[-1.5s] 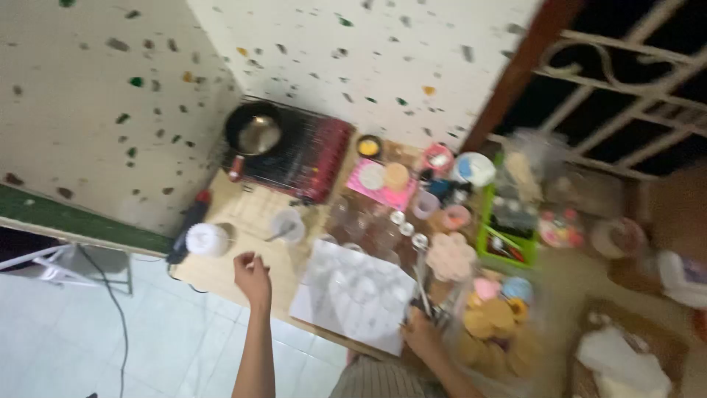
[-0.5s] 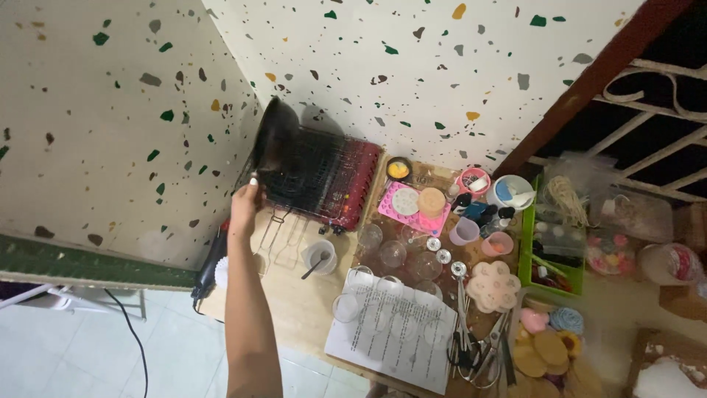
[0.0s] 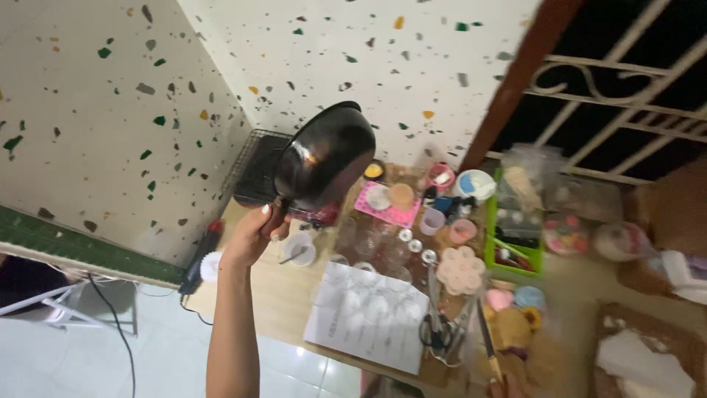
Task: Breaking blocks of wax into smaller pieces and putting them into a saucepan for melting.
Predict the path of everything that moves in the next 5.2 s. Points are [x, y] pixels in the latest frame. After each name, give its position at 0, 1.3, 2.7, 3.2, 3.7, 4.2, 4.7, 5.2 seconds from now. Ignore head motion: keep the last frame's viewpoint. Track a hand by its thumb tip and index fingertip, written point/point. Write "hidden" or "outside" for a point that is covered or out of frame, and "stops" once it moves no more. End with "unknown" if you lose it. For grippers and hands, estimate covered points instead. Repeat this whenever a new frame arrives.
small black saucepan: [325, 153] outside outside outside outside outside outside outside
knife with wooden handle: [488, 343] outside outside outside outside outside outside outside
left hand: [265, 206]/[286, 220] outside outside outside outside outside outside outside
right hand: [490, 383]/[497, 368] outside outside outside outside outside outside outside

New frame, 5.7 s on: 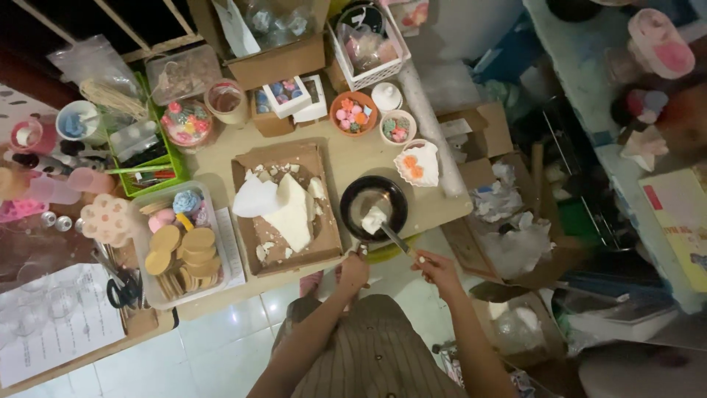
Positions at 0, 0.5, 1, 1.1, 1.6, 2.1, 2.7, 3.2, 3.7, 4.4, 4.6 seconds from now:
knife with wooden handle: [401, 243] [443, 243] [409, 215] [412, 213] [383, 185] [382, 228] [386, 225] [385, 225] [386, 217] [398, 216] [397, 218]
left hand: [365, 261]/[358, 256] [360, 254]/[355, 255] [356, 263]/[353, 261] [358, 263]/[352, 263] [363, 260]/[354, 264] [360, 266]/[363, 266] [377, 266]/[353, 256] [381, 269]/[356, 255] [371, 265]/[359, 260] stops
right hand: [421, 259]/[417, 250] [441, 273]/[447, 261] [419, 230]/[421, 222] [421, 228]/[422, 223] [390, 207]/[395, 201] [392, 247]/[399, 245] [397, 251]/[403, 238] [397, 248]/[402, 233] [397, 236]/[400, 237] [410, 234]/[415, 236] [410, 236]/[414, 233]

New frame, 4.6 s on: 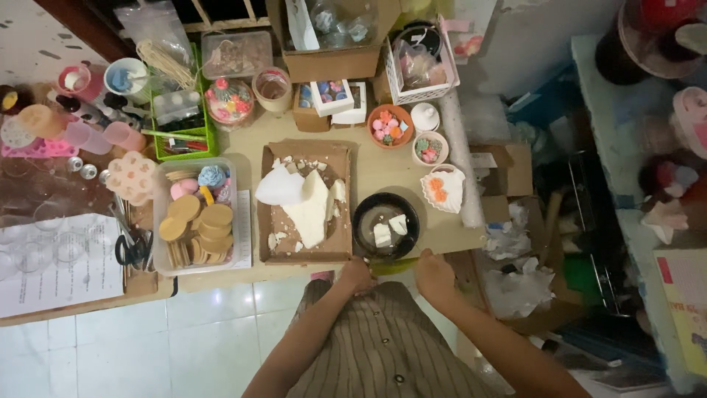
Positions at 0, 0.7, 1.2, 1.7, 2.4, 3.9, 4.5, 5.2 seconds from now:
left hand: [377, 281]/[356, 266] [374, 280]/[359, 268] [372, 277]/[359, 265] [374, 284]/[359, 262] [367, 262]/[350, 252] [359, 252]/[356, 260] [364, 284]/[349, 252] [357, 257]/[350, 253]
right hand: [424, 263]/[428, 260] [420, 260]/[423, 260] [429, 263]/[432, 259] [415, 252]/[422, 257] [412, 253]/[420, 258] [412, 252]/[415, 252] [430, 248]/[433, 246] [432, 252]/[433, 245]

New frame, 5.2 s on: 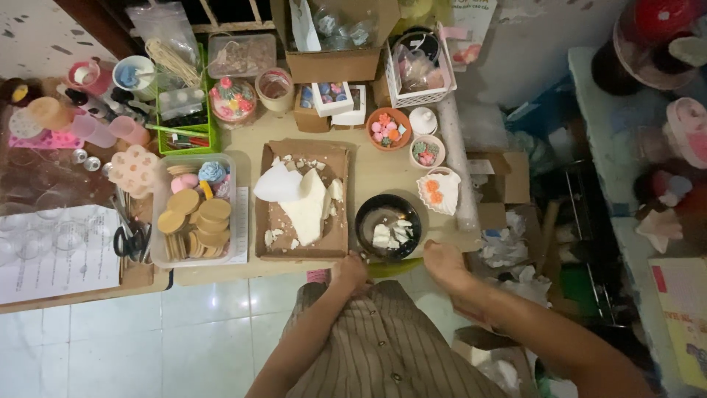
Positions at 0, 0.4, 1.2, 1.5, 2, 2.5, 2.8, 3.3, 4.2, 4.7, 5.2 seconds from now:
knife with wooden handle: [418, 239] [419, 240] [411, 246] [410, 247] [406, 246] [408, 247] [405, 250] [399, 250] [413, 240] [399, 254] [393, 245]
left hand: [359, 260]/[352, 256] [363, 259]/[353, 258] [365, 258]/[355, 254] [366, 261]/[358, 256] [371, 257]/[358, 257] [367, 262]/[358, 259] [367, 264]/[359, 262] [369, 276]/[361, 259] [366, 266]/[356, 255] [368, 281]/[348, 250] [368, 276]/[351, 255]
right hand: [434, 257]/[434, 251] [434, 267]/[437, 254] [422, 263]/[426, 260] [421, 258]/[423, 260] [418, 273]/[420, 266] [418, 266]/[420, 265] [413, 275]/[416, 277] [406, 272]/[411, 273] [425, 256]/[427, 253] [411, 273]/[414, 265] [396, 261]/[403, 269]

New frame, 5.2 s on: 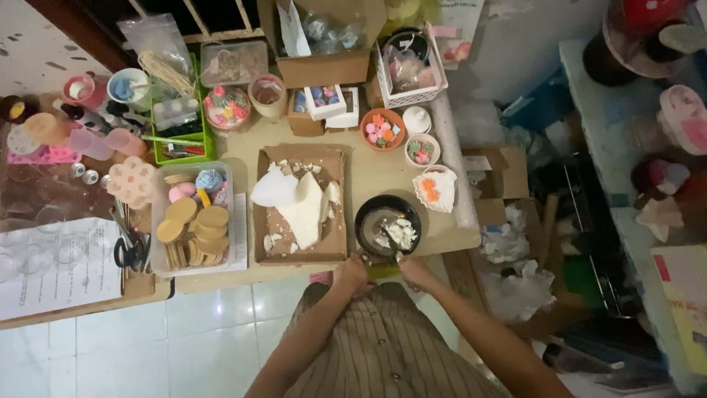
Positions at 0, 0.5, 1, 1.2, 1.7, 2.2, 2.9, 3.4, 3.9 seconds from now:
knife with wooden handle: [394, 247] [399, 248] [396, 252] [394, 249] [400, 254] [407, 253] [419, 251] stops
left hand: [371, 279]/[353, 258] [365, 262]/[358, 263] [368, 269]/[360, 265] [373, 276]/[361, 263] [370, 273]/[358, 260] [371, 278]/[361, 257] [379, 258]/[364, 258] [367, 261]/[362, 265] [370, 258]/[360, 260]
right hand: [398, 262]/[405, 270] [406, 280]/[414, 273] [394, 271]/[400, 271] [395, 259]/[397, 274] [403, 273]/[404, 270] [414, 264]/[418, 271] [435, 276]/[439, 271] [433, 266]/[436, 266] [430, 265]/[433, 265]

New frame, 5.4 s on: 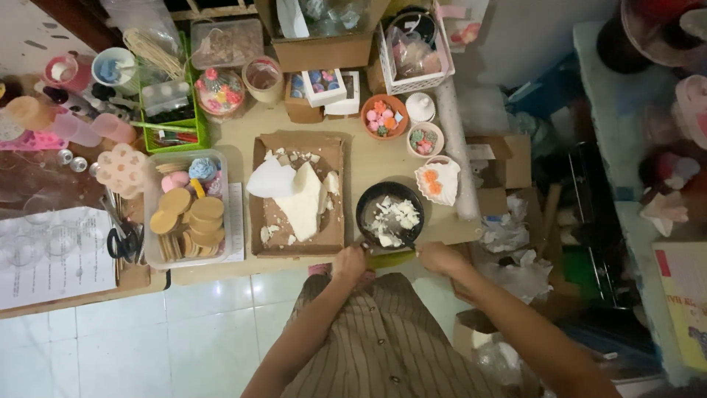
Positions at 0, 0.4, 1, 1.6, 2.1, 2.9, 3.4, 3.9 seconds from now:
knife with wooden handle: [405, 242] [402, 233] [407, 237] [403, 241] [395, 239] [417, 232] [408, 225] [409, 224]
right hand: [421, 254]/[426, 254] [415, 245]/[419, 248] [417, 247]/[425, 246] [411, 269]/[414, 271] [405, 257]/[407, 262] [428, 242]/[430, 240] [423, 238]/[423, 234] [419, 237]/[421, 232]

